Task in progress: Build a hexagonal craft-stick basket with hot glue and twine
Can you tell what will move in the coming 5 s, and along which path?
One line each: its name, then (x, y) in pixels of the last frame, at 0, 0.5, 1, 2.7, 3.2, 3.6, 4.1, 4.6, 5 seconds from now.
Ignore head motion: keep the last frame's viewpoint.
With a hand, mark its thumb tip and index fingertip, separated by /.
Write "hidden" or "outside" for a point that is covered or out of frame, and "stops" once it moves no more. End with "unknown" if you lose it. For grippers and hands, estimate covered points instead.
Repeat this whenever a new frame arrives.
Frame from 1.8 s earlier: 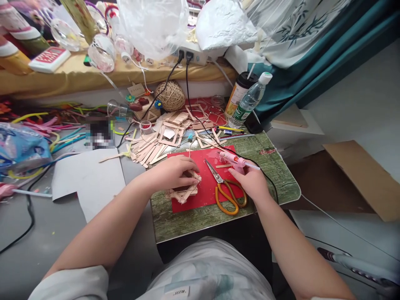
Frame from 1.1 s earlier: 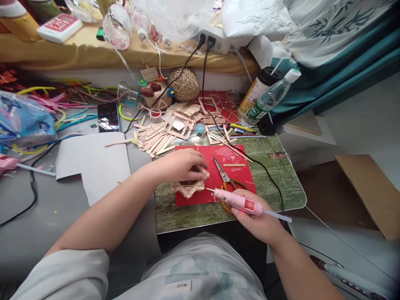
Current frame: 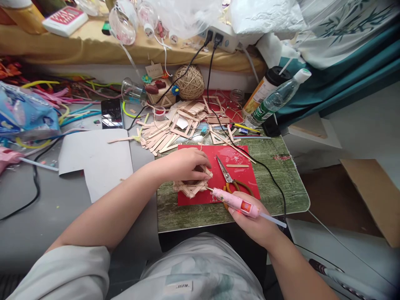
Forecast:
pink hot glue gun: (238, 203) (237, 204) (238, 204) (230, 166) (230, 167) (229, 166) (230, 167) (240, 165) (247, 163)
left hand: (209, 178)/(211, 171) (209, 178)/(210, 171) (209, 177)/(210, 171) (198, 175)/(200, 162) (198, 175)/(200, 161) (197, 175)/(200, 162) (198, 175)/(200, 162) (199, 174)/(201, 160) (201, 172)/(201, 158)
right hand: (230, 207)/(232, 211) (229, 208)/(233, 214) (230, 209)/(232, 214) (226, 175)/(226, 181) (226, 176)/(222, 173) (225, 175)/(222, 175) (226, 176)/(218, 171) unknown

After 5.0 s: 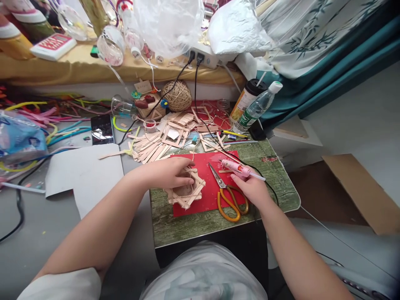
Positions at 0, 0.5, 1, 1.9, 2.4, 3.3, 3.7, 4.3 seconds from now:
thin wooden craft stick: hidden (180, 164) (173, 157) (204, 176) (205, 184) (197, 182) stops
left hand: (194, 182)/(193, 167) (185, 168)/(189, 164) (182, 163)/(186, 164) (193, 162)/(198, 163) (197, 166)/(200, 165) (194, 162)/(196, 164) (195, 161)/(196, 164) (192, 164)/(193, 165)
right hand: (232, 176)/(234, 168) (243, 193)/(246, 194) (208, 186)/(206, 174) (213, 196)/(209, 190) (214, 205)/(209, 203) (203, 203)/(197, 202) (202, 204)/(197, 202) (201, 204)/(197, 206)

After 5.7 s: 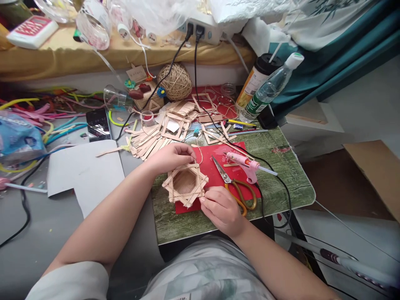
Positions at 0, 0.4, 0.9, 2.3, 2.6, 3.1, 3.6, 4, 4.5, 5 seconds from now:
left hand: (195, 161)/(194, 160) (194, 163)/(193, 162) (193, 163)/(191, 163) stops
right hand: (204, 204)/(198, 203) (204, 203)/(199, 204) (205, 203)/(202, 206) (206, 205)/(202, 210) (206, 205)/(202, 210) (207, 203)/(205, 208) (206, 203)/(203, 206) (206, 204)/(200, 206) (205, 205)/(205, 211) (206, 199)/(208, 200)

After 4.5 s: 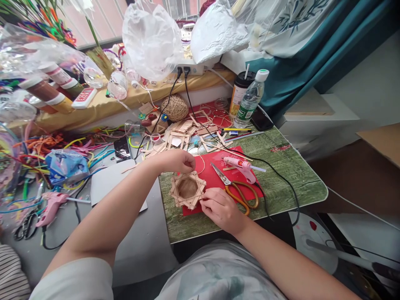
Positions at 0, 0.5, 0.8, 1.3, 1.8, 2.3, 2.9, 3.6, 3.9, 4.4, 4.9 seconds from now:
left hand: (188, 171)/(190, 172) (189, 170)/(189, 171) (188, 171)/(189, 172) (187, 172)/(189, 173) (188, 172)/(188, 173) (187, 171)/(188, 173) (186, 171)/(189, 173) (188, 171)/(187, 174) (187, 176)/(189, 176) (187, 183)/(192, 179) (188, 181)/(193, 177)
right hand: (204, 204)/(202, 208) (203, 198)/(204, 198) (206, 202)/(201, 205) (208, 202)/(203, 203) (208, 200)/(204, 205) (207, 200)/(206, 205) (208, 200)/(205, 205) (208, 200)/(206, 206) (208, 200)/(208, 206) (207, 200)/(205, 205) (206, 200)/(205, 203)

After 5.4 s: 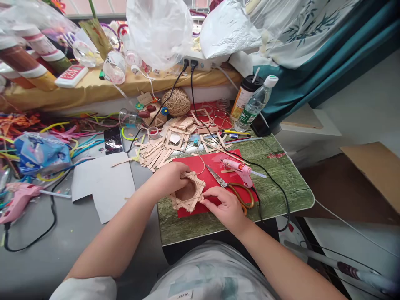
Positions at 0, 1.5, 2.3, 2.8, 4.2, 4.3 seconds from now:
craft-stick basket: (187, 192) (177, 194) (183, 198) (175, 188) stops
left hand: (185, 180)/(187, 178) (173, 177)/(184, 173) (180, 182)/(195, 181) (167, 170)/(180, 167) (166, 174)/(165, 177) (168, 176)/(167, 177)
right hand: (203, 200)/(203, 197) (211, 193)/(213, 197) (203, 180)/(204, 179) (205, 182)/(200, 182) (196, 196)/(197, 200) (197, 194)/(197, 199)

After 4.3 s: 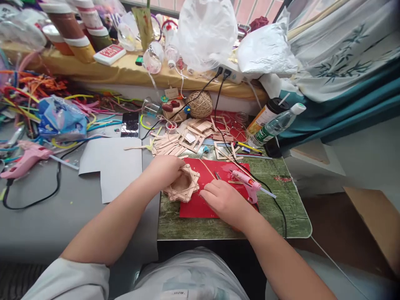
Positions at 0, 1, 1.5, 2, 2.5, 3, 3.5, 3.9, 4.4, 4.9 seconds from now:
left hand: (177, 172)/(176, 174) (178, 176)/(179, 178) stops
right hand: (205, 197)/(204, 202) (201, 200)/(196, 202) (201, 203)/(196, 206) (203, 209)/(201, 213) (204, 210)/(199, 214) (203, 209)/(201, 215) (202, 208)/(198, 212) (200, 206)/(198, 212) (199, 202)/(197, 207) (198, 201)/(195, 205)

